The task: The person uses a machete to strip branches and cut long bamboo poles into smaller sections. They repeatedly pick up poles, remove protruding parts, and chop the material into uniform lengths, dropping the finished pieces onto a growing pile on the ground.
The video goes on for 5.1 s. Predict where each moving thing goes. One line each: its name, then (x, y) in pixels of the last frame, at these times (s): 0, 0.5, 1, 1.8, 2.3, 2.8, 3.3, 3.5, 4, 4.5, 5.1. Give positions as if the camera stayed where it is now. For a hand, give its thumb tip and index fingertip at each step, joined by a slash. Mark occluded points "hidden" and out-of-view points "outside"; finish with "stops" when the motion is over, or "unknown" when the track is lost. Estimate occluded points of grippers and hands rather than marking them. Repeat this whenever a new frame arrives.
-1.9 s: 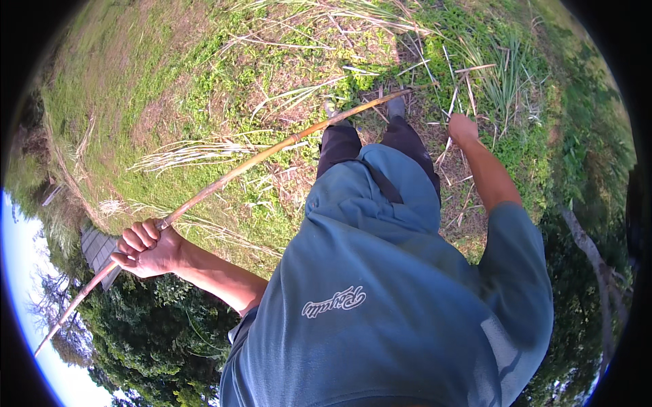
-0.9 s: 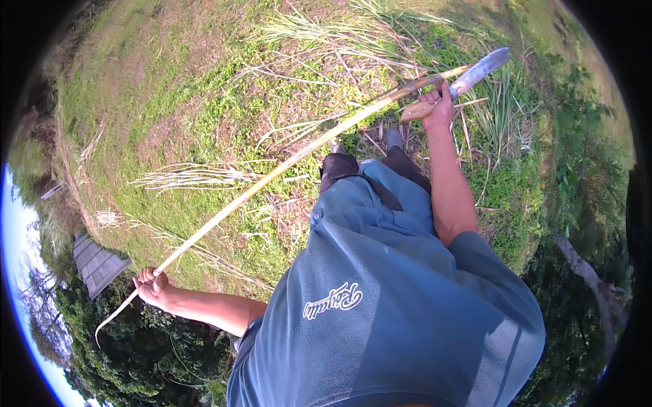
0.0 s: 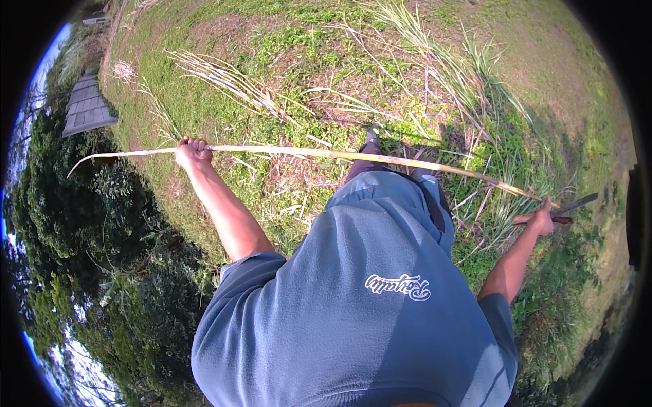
machete with wooden handle: (560, 211) (551, 253) (516, 226) (414, 168) (355, 135) (327, 165) (260, 225) (252, 224) (233, 221) (223, 223) (214, 226)
long yellowish bamboo pole: (326, 154) (316, 152) (305, 119) (211, 95) (197, 112) hidden hidden hidden hidden hidden hidden
long bamboo pole with branched tip: hidden hidden hidden hidden hidden hidden hidden hidden hidden (209, 243) (237, 250)
left hand: (182, 143)/(187, 139) (203, 120)/(207, 121) (342, 133)/(350, 133) (182, 96)/(185, 101) (295, 264)/(296, 262) (207, 264)/(210, 259) (154, 328)/(151, 326) (152, 326)/(151, 323) (170, 287)/(174, 288) (240, 282)/(243, 281) (257, 254)/(256, 257)
right hand: (547, 196)/(540, 212) (541, 253)/(546, 264) (491, 217)/(494, 228) (404, 168)/(399, 175) (351, 145)/(351, 151) (319, 144)/(322, 151) (260, 202)/(263, 205) (249, 212)/(251, 214) (236, 224)/(237, 224) (223, 228)/(224, 228) (246, 246)/(247, 245)

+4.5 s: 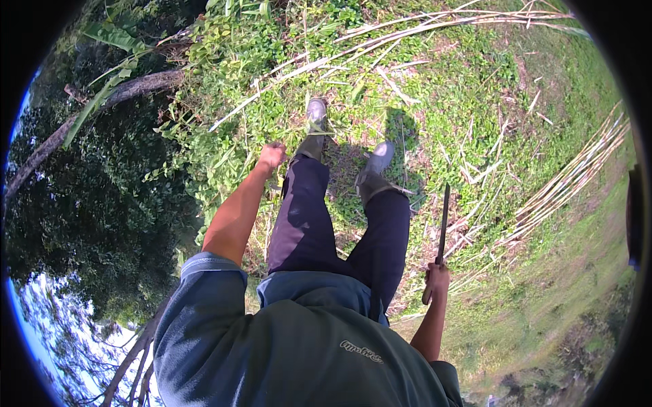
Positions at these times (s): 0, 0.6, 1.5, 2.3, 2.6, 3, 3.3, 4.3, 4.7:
machete with wooden handle: (441, 242) (451, 229) (472, 199) (491, 231) (452, 317) (425, 356) (419, 380) (458, 390) outside
long bamboo pole with branched tip: (397, 35) (344, 54) (528, 36) outside outside (319, 360) (318, 366) outside (329, 367)
left hand: (285, 146)/(287, 149) (326, 76)/(317, 67) (292, 178)/(280, 178) (213, 368)/(211, 372) (231, 362)/(224, 365) (279, 369)/(272, 367) (284, 376)/(274, 375) (276, 354)/(277, 356) (285, 357)/(285, 358)
right hand: (432, 264)/(430, 268) (385, 280)/(386, 290) (442, 225)/(442, 227) (473, 218)/(465, 206) (428, 313)/(427, 301) (389, 348)/(391, 338) (377, 369)/(384, 362) (421, 382)/(434, 372) outside/(414, 393)

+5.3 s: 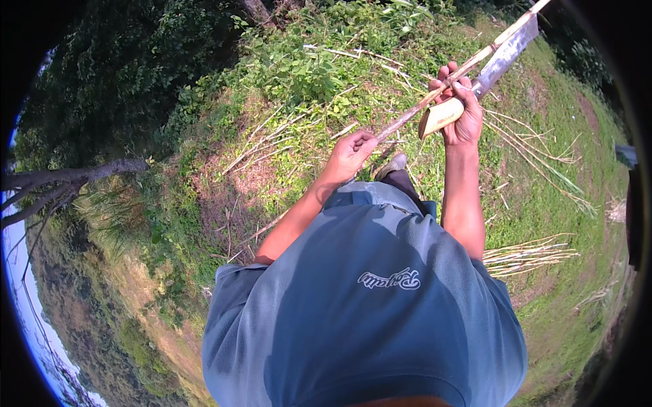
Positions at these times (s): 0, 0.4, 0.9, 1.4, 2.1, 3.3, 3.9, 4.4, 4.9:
machete with wooden handle: (482, 83) (472, 88) (472, 91) (512, 99) (589, 99) (575, 167) (495, 140) (593, 146) (611, 145)
long bamboo pole with branched tip: (397, 124) (392, 132) (401, 142) (430, 124) (451, 67) (450, 195) (450, 144) (466, 139) (427, 139)
left hand: (375, 142)/(377, 143) (331, 129)/(340, 137) (375, 152)/(383, 164) (375, 164)/(376, 168) (335, 155)/(328, 161) (216, 196)/(209, 197) (354, 166)/(343, 159) (363, 157)/(351, 160) (337, 162)/(328, 165)
right hand: (456, 83)/(453, 68) (446, 93)/(450, 88) (470, 98)/(454, 88) (494, 93)/(485, 84) (568, 76)/(569, 79) (553, 173)/(556, 174) (459, 135)/(463, 138) (571, 169)/(579, 173) (591, 137)/(591, 135)

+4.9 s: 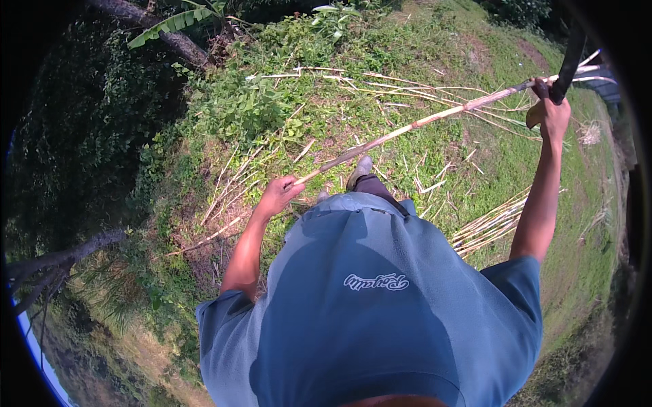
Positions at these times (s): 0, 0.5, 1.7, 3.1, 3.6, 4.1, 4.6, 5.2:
machete with wooden handle: (562, 79) (550, 85) (575, 113) (506, 141) (554, 157) (495, 178) (471, 168) (594, 135)
long bamboo pole with branched tip: (382, 139) (363, 142) (344, 173) (417, 138) (443, 163) (448, 158) (457, 122) (468, 147)
left hand: (304, 187)/(297, 192) (339, 162)/(336, 153) (268, 215)/(265, 204) (410, 145)/(402, 147) (423, 169)/(415, 171) (435, 165)/(423, 169) (447, 130)/(435, 136) (433, 158)/(420, 159)
right hand: (540, 80)/(539, 78) (526, 74)/(529, 74) (550, 100)/(546, 98) (486, 138)/(485, 136) (542, 139)/(540, 143) (495, 164)/(491, 163) (464, 159)/(455, 169) (577, 118)/(575, 129)

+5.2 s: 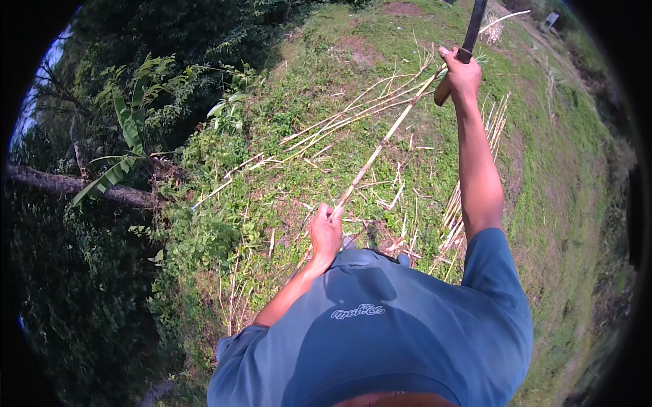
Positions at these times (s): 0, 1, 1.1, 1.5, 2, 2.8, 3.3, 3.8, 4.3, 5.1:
machete with wooden handle: (468, 46) (451, 164) (434, 144) (409, 87) (386, 104) (405, 119) (419, 115) (450, 93) (434, 100) (427, 60)
long bamboo pole with branched tip: (357, 180) (332, 167) (332, 166) (339, 179) (336, 163) (349, 196) (363, 162) (370, 171) (358, 178) (301, 249)
left hand: (340, 209)/(331, 216) (340, 167)/(334, 166) (339, 171)/(334, 169) (323, 178)/(331, 185) (347, 165)/(342, 165) (357, 180)/(361, 186) (367, 169)/(366, 169) (365, 182)/(361, 173) (360, 185)/(360, 183) (299, 270)/(294, 274)
right hand: (440, 49)/(447, 61) (427, 161)/(428, 166) (415, 155)/(418, 162) (380, 98)/(378, 98) (363, 117)/(358, 117) (384, 136)/(382, 131) (396, 125)/(392, 128) (420, 101)/(424, 105) (414, 104)/(411, 105) (414, 58)/(402, 58)

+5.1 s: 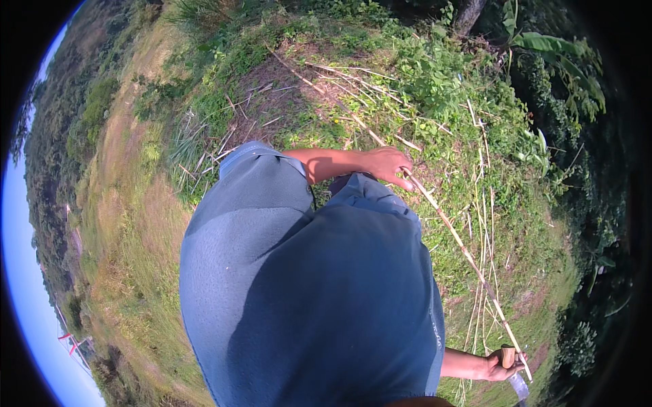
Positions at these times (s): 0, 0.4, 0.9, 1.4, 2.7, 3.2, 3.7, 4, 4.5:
machete with wooden handle: (514, 376) (498, 396) (487, 326) (487, 340) (482, 336) (476, 331) (483, 342) (483, 348) (496, 391)
long bamboo pole with branched tip: (428, 195) (433, 202) (469, 235) (469, 262) (471, 285) (466, 287) (470, 282) (457, 261) (443, 242)
left hand: (411, 186)/(403, 175) (406, 172)/(398, 162) (451, 212)/(439, 204) (463, 263)/(463, 254) (471, 282)/(471, 278) (461, 248)/(458, 243) (427, 215)/(423, 213) (437, 218)/(422, 219) (393, 172)/(379, 168)
right hand: (522, 367)/(527, 357) (508, 379)/(512, 372) (492, 311)/(490, 312) (492, 308)/(487, 313) (482, 313)/(481, 315) (476, 312)/(476, 313) (487, 325)/(486, 326) (489, 338)/(494, 329) (500, 382)/(506, 374)

